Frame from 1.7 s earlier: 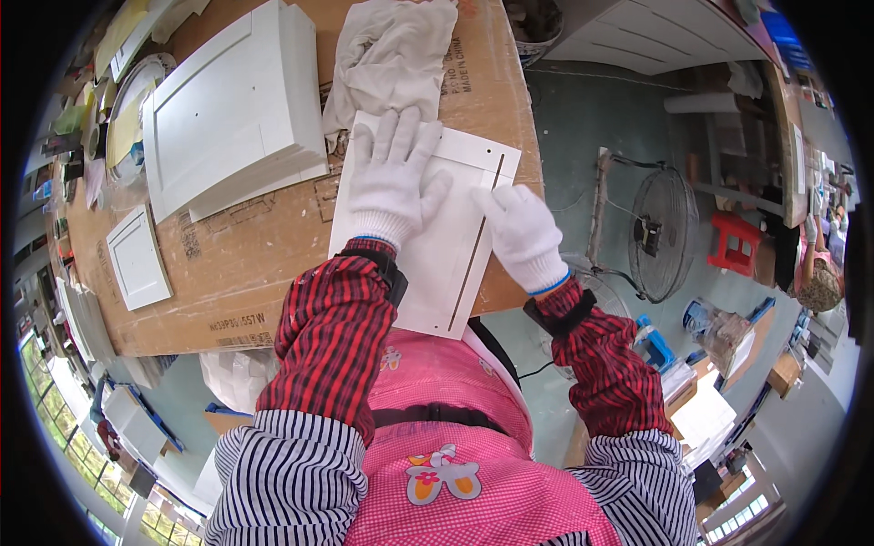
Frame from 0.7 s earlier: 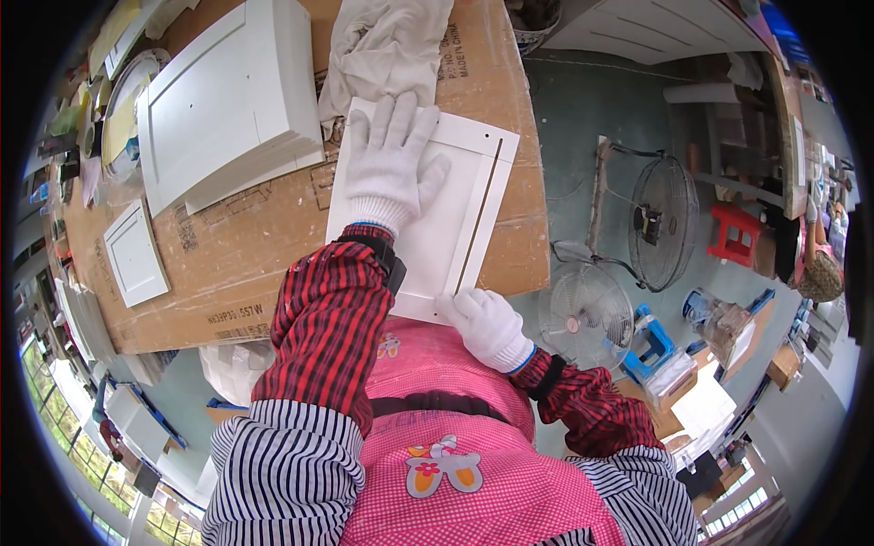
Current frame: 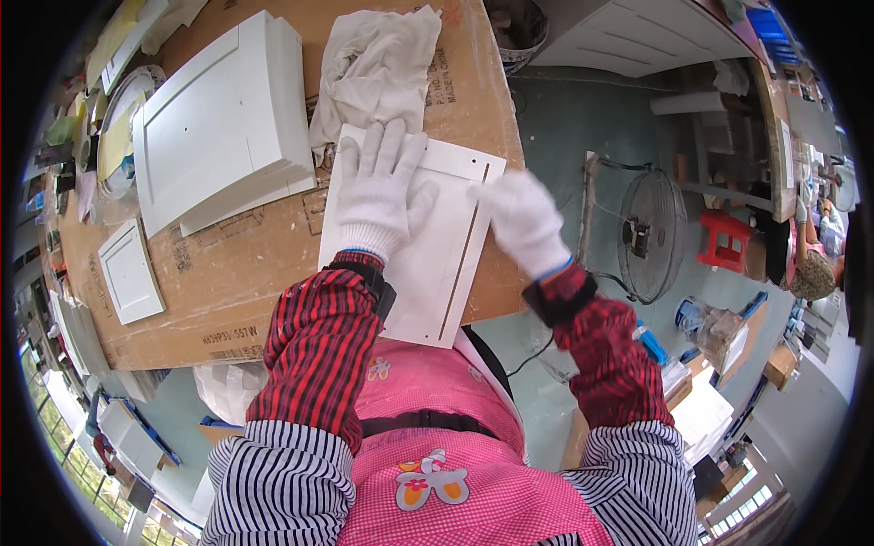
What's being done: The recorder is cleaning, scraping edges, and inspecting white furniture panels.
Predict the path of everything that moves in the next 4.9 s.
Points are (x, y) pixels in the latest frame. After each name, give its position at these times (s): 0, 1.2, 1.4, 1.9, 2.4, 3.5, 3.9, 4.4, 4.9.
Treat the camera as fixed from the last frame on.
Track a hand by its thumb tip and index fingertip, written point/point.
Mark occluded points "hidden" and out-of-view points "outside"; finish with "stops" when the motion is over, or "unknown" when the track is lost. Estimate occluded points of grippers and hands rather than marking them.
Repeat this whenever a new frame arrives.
small metal scraper blade: (478, 192) (460, 177) (460, 180) (467, 181) (469, 182) (469, 183) (532, 243) (535, 290) (528, 285)
left hand: (425, 185)/(416, 133) (423, 187)/(412, 133) (423, 188)/(410, 133) (423, 190)/(413, 133) (425, 191)/(413, 136) (431, 192)/(415, 133) (424, 186)/(409, 130) (513, 261)/(519, 217) (382, 281)/(355, 248)
right hand: (491, 211)/(477, 201) (456, 168)/(458, 159) (450, 173)/(451, 164) (454, 172)/(456, 165) (455, 172)/(456, 164) (455, 176)/(455, 170) (540, 208)/(528, 202) (549, 257)/(538, 266) (529, 244)/(494, 233)

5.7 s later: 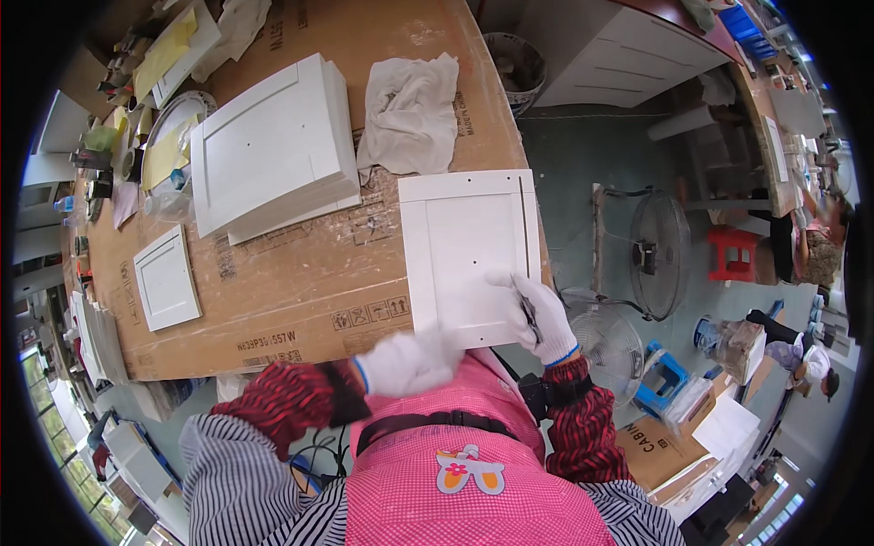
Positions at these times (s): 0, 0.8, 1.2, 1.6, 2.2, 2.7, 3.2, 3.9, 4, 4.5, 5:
small metal scraper blade: (527, 310) (450, 229) (455, 238) (453, 231) (450, 228) (455, 233) (451, 243) (452, 245) (451, 249) (451, 250) (528, 263)
left hand: (447, 372)/(455, 349) (415, 221)/(407, 187) stops
right hand: (518, 279)/(500, 293) (459, 237)/(444, 221) (460, 237)/(447, 225) (460, 235)/(446, 226) (459, 237)/(444, 226) (461, 237)/(445, 227) (465, 246)/(447, 233) (460, 246)/(446, 241) (463, 252)/(448, 243) (464, 254)/(447, 244) (515, 248)/(509, 241)

